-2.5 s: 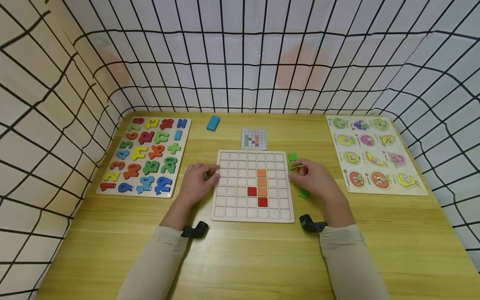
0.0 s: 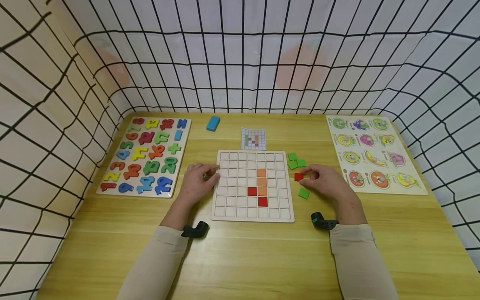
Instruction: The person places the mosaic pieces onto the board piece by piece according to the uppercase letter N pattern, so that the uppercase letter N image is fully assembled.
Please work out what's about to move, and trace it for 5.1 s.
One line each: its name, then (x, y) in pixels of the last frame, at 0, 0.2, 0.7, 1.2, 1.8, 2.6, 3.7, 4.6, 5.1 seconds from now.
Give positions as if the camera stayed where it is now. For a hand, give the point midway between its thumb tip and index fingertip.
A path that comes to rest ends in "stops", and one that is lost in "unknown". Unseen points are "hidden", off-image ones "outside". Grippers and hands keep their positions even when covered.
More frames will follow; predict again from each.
red square tile: (299, 177) (298, 176) (279, 179) (258, 183) (243, 181) stops
right hand: (303, 178) (302, 178) (284, 181) (263, 186) (247, 182) (249, 182) (301, 190) (305, 193) (305, 194)

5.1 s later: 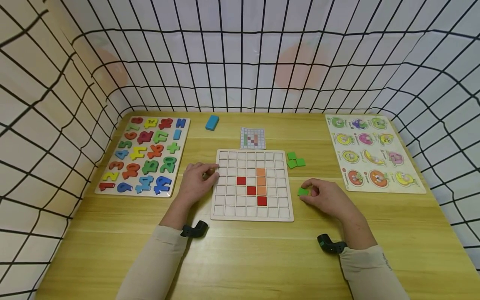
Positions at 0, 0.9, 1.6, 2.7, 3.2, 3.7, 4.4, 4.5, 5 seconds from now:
green square tile: (303, 193) (264, 178) (235, 172) stops
right hand: (304, 193) (264, 182) (236, 173) (240, 171) (278, 162) (300, 161) stops

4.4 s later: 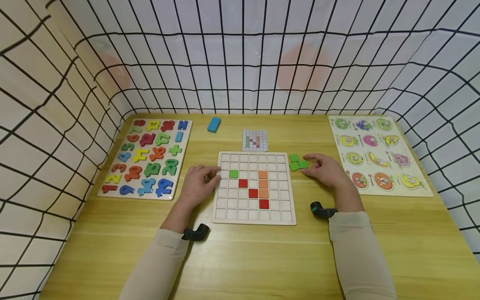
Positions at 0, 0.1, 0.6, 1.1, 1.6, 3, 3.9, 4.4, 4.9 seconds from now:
green square tile: (303, 165) (303, 165) (303, 165) (303, 164) (304, 165) (301, 163) (262, 176) (244, 180) (234, 181)
right hand: (304, 164) (304, 164) (305, 164) (305, 165) (306, 165) (296, 167) (263, 178) (246, 182) (236, 183)

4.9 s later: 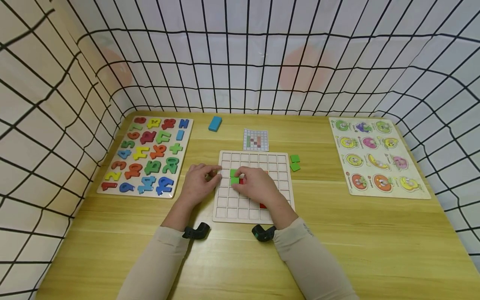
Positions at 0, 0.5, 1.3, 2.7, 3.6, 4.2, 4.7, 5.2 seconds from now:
right hand: (236, 182) (235, 183) (248, 177) (298, 168) (300, 169) (300, 169) (300, 169) (295, 168)

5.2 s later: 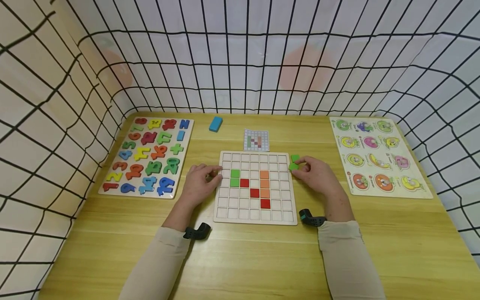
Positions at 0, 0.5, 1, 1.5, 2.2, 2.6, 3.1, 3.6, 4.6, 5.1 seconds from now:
green square tile: (293, 167) (275, 169) (257, 178) (245, 187) (235, 191) stops
right hand: (296, 168) (279, 172) (260, 181) (248, 189) (237, 193) (236, 192) (238, 190) (253, 187) (294, 166) (297, 159)

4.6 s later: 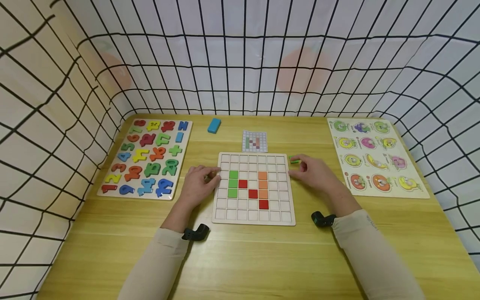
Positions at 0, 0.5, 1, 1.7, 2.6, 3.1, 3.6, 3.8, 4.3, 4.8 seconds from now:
green square tile: (294, 161) (294, 161) (294, 159) (294, 159) (294, 160) (289, 161) (276, 173) (271, 177) (257, 189) (240, 196)
right hand: (292, 166) (295, 160) (295, 159) (296, 161) (296, 161) (291, 163) (279, 176) (274, 182) (260, 192) (243, 199)

